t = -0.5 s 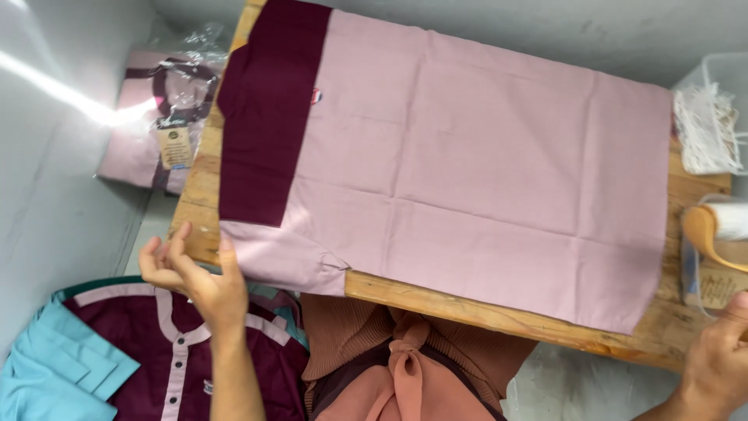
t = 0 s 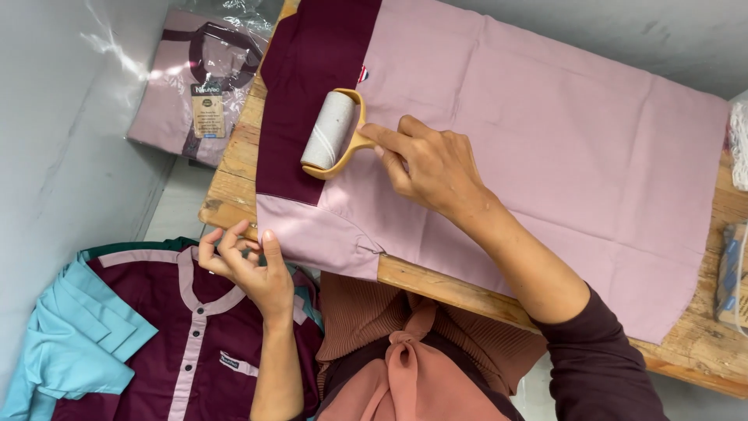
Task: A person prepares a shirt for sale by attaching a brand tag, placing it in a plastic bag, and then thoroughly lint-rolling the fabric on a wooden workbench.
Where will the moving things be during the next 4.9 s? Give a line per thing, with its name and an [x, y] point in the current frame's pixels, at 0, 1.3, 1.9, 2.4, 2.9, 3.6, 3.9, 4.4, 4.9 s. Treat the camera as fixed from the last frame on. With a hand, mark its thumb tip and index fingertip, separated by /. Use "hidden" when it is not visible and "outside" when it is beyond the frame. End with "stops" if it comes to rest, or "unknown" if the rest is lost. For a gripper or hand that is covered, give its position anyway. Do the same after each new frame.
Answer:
yellow-handled lint roller: [342, 134] [460, 134] [539, 179] [485, 47] [617, 256] [631, 294] [671, 138] [675, 315] [719, 152]
left hand: [268, 231]/[244, 225] [303, 62]/[283, 36] [323, 29]/[312, 5] stops
right hand: [386, 152]/[370, 137] [498, 152]/[480, 127] [575, 197]/[560, 172] [509, 86]/[495, 55] [651, 308]/[638, 266] [665, 342]/[656, 300] [682, 171]/[679, 149] [699, 366]/[701, 330] [717, 195]/[729, 167]

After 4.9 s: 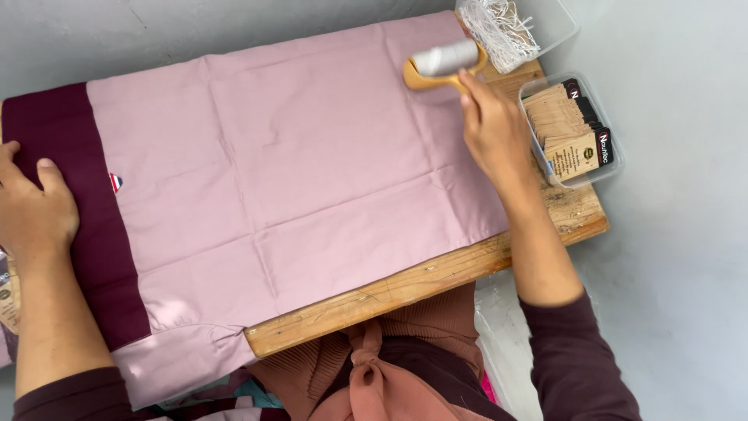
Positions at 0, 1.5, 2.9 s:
yellow-handled lint roller: [448, 68] [252, 229] [541, 208]
left hand: [40, 162]/[13, 144] [76, 317]/[53, 342] [84, 319]/[77, 348]
right hand: [469, 102]/[463, 74] [292, 228]/[277, 225] [585, 207]/[560, 196]

